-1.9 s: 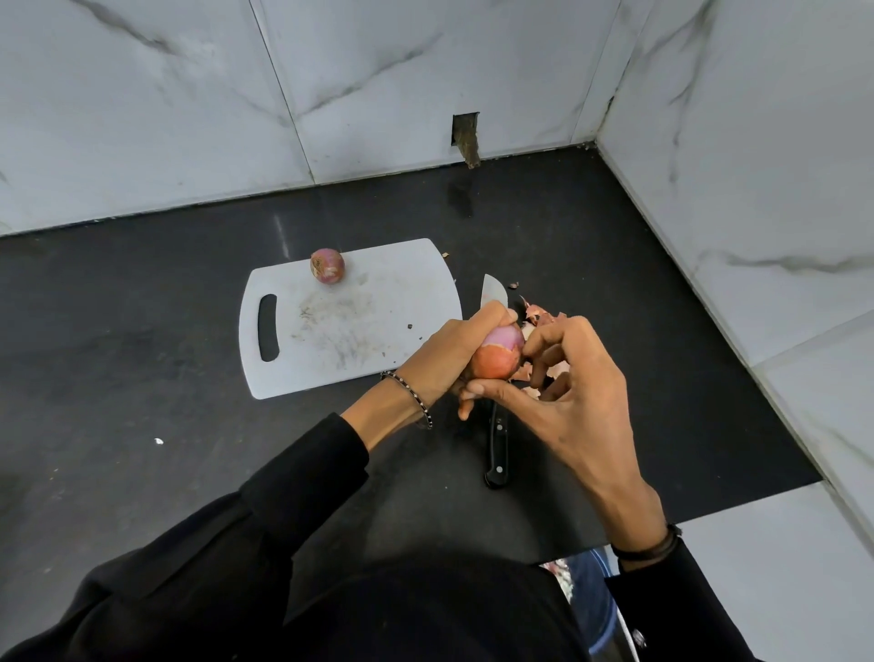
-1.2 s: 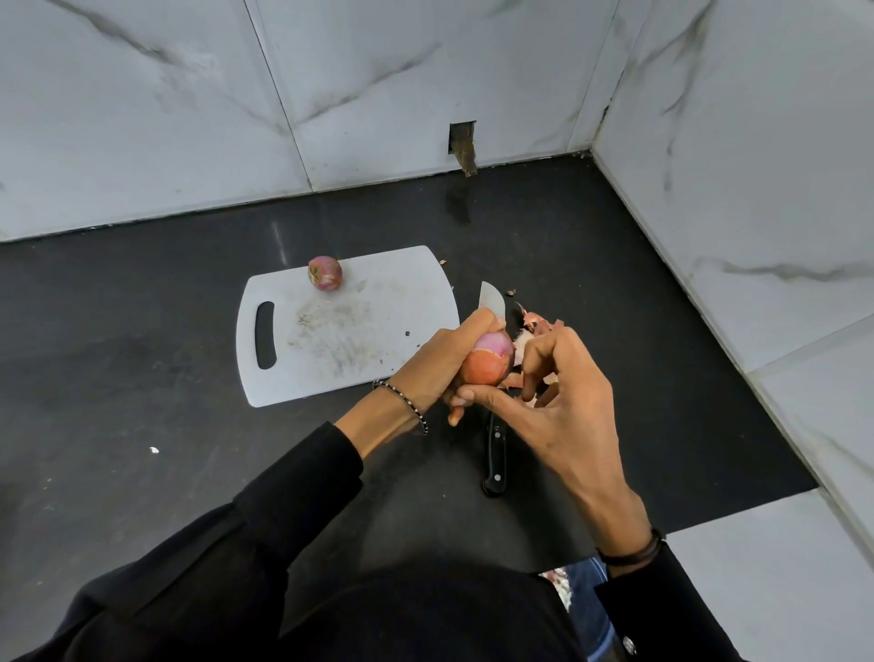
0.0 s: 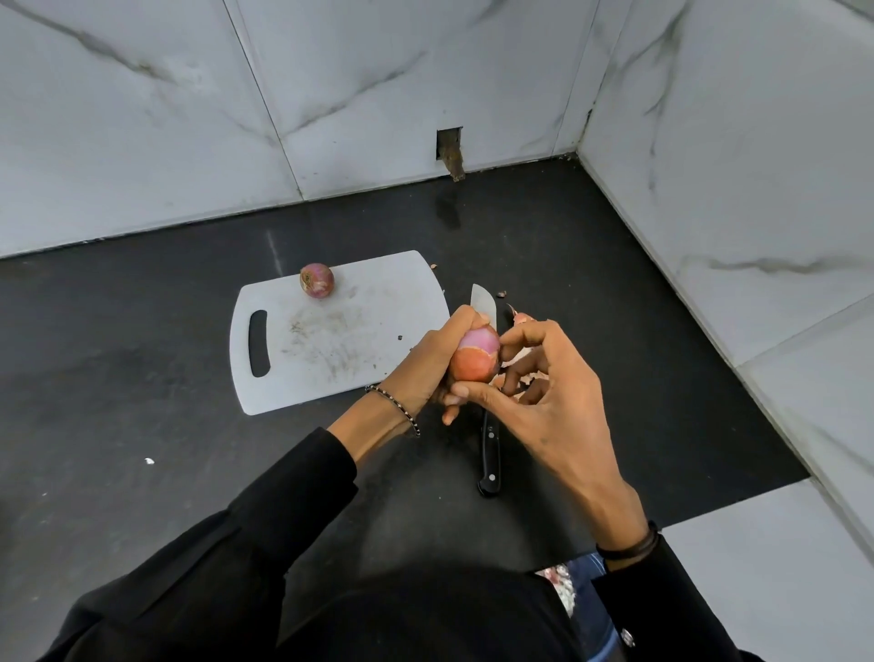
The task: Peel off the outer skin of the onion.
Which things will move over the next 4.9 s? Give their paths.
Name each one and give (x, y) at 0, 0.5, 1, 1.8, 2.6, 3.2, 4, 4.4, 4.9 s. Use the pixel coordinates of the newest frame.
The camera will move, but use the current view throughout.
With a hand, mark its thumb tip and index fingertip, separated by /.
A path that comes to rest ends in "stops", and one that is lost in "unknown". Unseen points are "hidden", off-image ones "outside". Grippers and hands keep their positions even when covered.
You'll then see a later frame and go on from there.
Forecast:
large red onion: (475, 355) (477, 364) (484, 351) (479, 364) (491, 355) (498, 350) (491, 356) (479, 352) (475, 350)
left hand: (481, 310)/(488, 365) (486, 308)/(488, 375) (480, 328)/(505, 347) (482, 304)/(504, 345) (499, 299)/(508, 329) (492, 292)/(505, 331) (494, 304)/(502, 331) (463, 314)/(482, 326) (460, 322)/(481, 346)
right hand: (459, 387)/(501, 344) (459, 400)/(490, 331) (455, 376)/(507, 325) (459, 402)/(503, 359) (474, 386)/(520, 385) (478, 385)/(531, 361) (471, 390)/(524, 343) (505, 364)/(508, 357) (498, 379)/(499, 374)

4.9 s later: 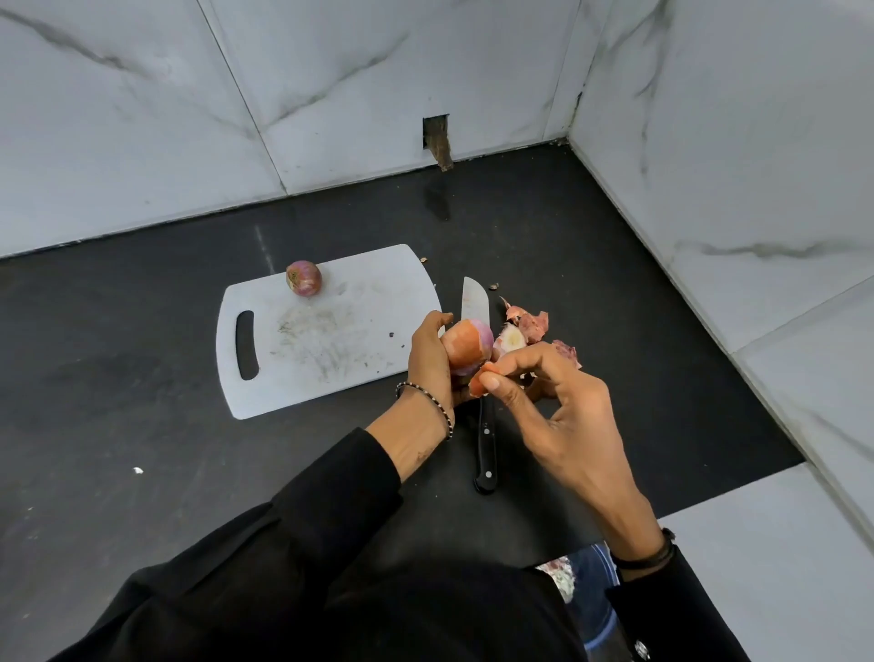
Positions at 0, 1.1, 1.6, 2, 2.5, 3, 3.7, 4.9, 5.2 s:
large red onion: (467, 345) (456, 358) (470, 365) (477, 355) (478, 352) (469, 348) (475, 345) (481, 368) (487, 364)
left hand: (452, 318)/(473, 341) (454, 321)/(488, 350) (462, 321)/(486, 369) (476, 309)/(506, 340) (481, 311)/(512, 349) (472, 306)/(500, 329) (489, 306)/(484, 336) (482, 331)/(504, 361) (497, 326)/(495, 347)
right hand: (491, 377)/(492, 371) (484, 362)/(488, 342) (504, 349)/(499, 345) (449, 394)/(497, 345) (457, 390)/(495, 364) (491, 363)/(493, 341) (496, 362)/(493, 373) (533, 347)/(534, 347) (490, 375)/(504, 350)

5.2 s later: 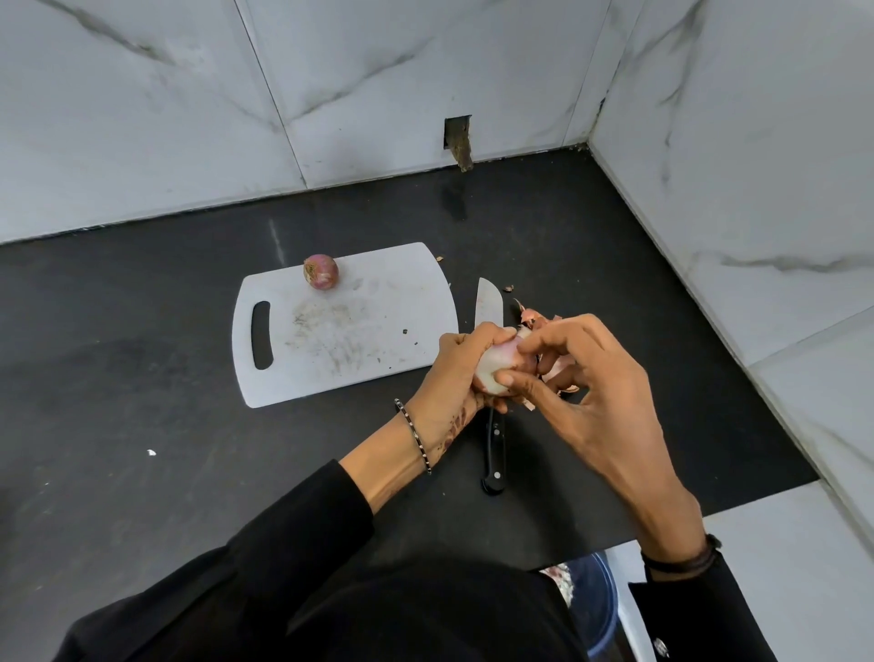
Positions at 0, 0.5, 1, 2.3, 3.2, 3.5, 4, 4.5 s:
large red onion: (503, 364) (501, 366) (496, 362) (478, 366) (476, 353) (478, 353) (484, 352) (485, 351)
left hand: (515, 326)/(510, 348) (512, 326)/(487, 339) (501, 326)/(514, 351) (481, 326)/(512, 362) (491, 311)/(511, 346) (491, 315)/(508, 349) (494, 310)/(516, 346) (495, 311)/(508, 342)
right hand: (507, 375)/(521, 351) (505, 374)/(517, 360) (511, 373)/(517, 338) (549, 355)/(542, 342) (450, 391)/(498, 346) (457, 384)/(488, 376) (460, 388)/(507, 349) (472, 380)/(502, 372)

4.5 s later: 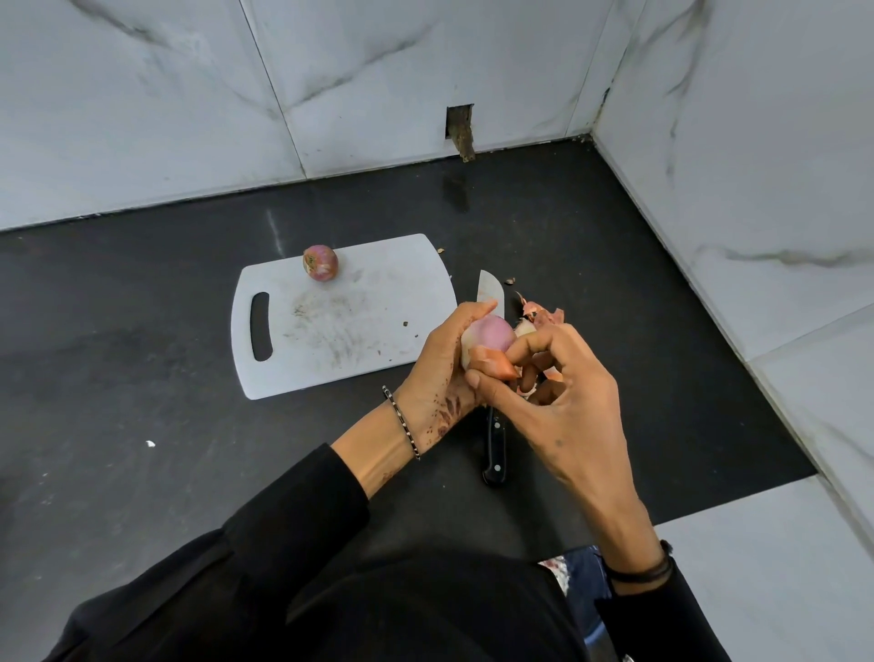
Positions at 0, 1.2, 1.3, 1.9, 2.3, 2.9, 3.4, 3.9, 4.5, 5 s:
large red onion: (488, 344) (478, 354) (481, 356) (531, 343) (513, 346) (503, 346) (491, 336) (502, 348) stops
left hand: (497, 304)/(510, 335) (470, 309)/(489, 355) (474, 308)/(487, 353) (518, 328)/(518, 341) (514, 379)/(509, 317) (508, 377)/(499, 315) (492, 356)/(490, 314) (495, 384)/(501, 319) (498, 365)/(515, 315) (497, 363)/(515, 320)
right hand: (474, 374)/(504, 366) (536, 358)/(564, 320) (515, 372)/(543, 324) (516, 361)/(545, 314) (528, 355)/(535, 315) (547, 351)/(536, 348) (574, 351)/(559, 356) (564, 348)/(566, 336) (501, 400)/(541, 346) (501, 400)/(548, 389)

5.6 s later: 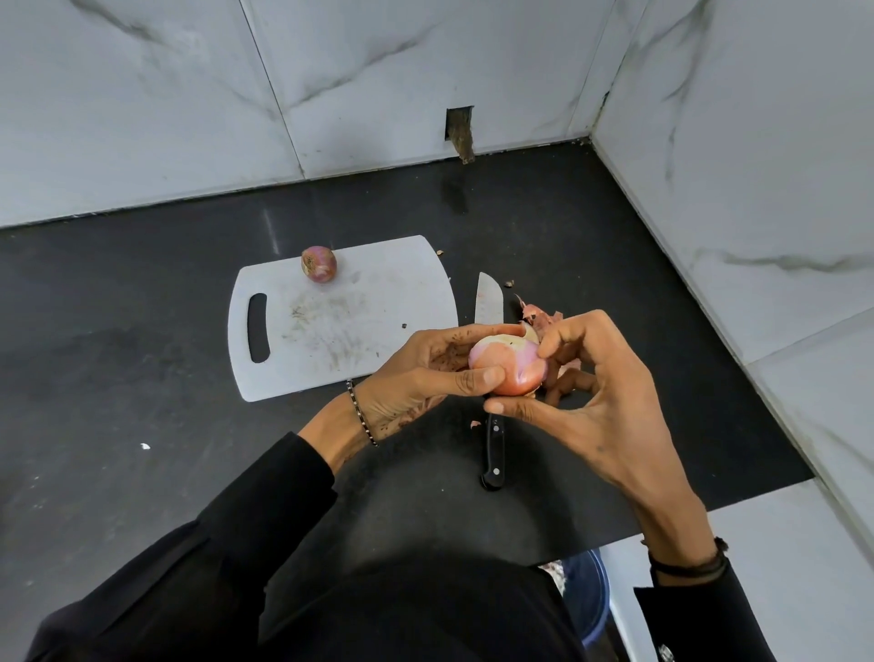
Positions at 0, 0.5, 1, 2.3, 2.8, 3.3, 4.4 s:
left hand: (503, 363)/(522, 327) (500, 361)/(512, 330) (492, 381)/(503, 330) (499, 368)/(502, 325) (493, 382)/(502, 331) (493, 376)/(500, 334) (499, 364)/(505, 335)
right hand: (499, 404)/(541, 349) (495, 390)/(537, 360) (497, 396)/(532, 348) (506, 387)/(537, 360) (497, 398)/(530, 346) (496, 396)/(531, 377) (500, 394)/(539, 378)

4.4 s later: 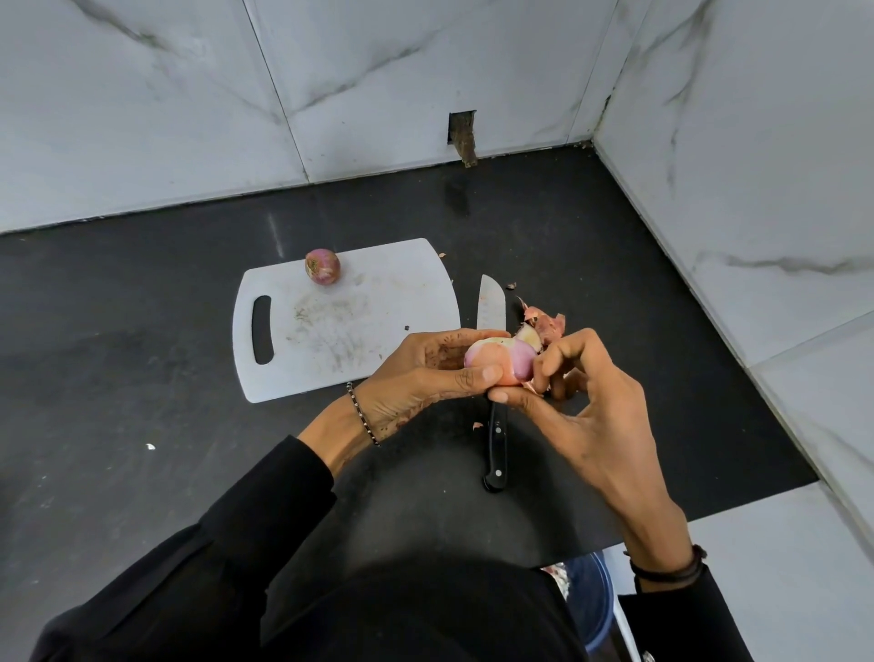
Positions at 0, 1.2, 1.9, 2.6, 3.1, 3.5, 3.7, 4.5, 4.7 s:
large red onion: (500, 362) (462, 352) (482, 381) (477, 381) (464, 397) (463, 398) (464, 396) (457, 413) (458, 408)
left hand: (500, 365)/(507, 336) (473, 334)/(478, 342) (513, 421)/(503, 349) (512, 419)/(505, 365) (506, 423)/(502, 406) (495, 430)/(505, 404) (494, 423)/(496, 400) (485, 412)/(483, 415) (477, 400)/(476, 413)
right hand: (502, 395)/(540, 379) (582, 353)/(577, 340) (487, 421)/(505, 362) (473, 429)/(508, 390) (459, 463)/(490, 399) (454, 458)/(521, 421) (455, 452)/(504, 393) (497, 406)/(482, 392) (489, 396)/(487, 395)

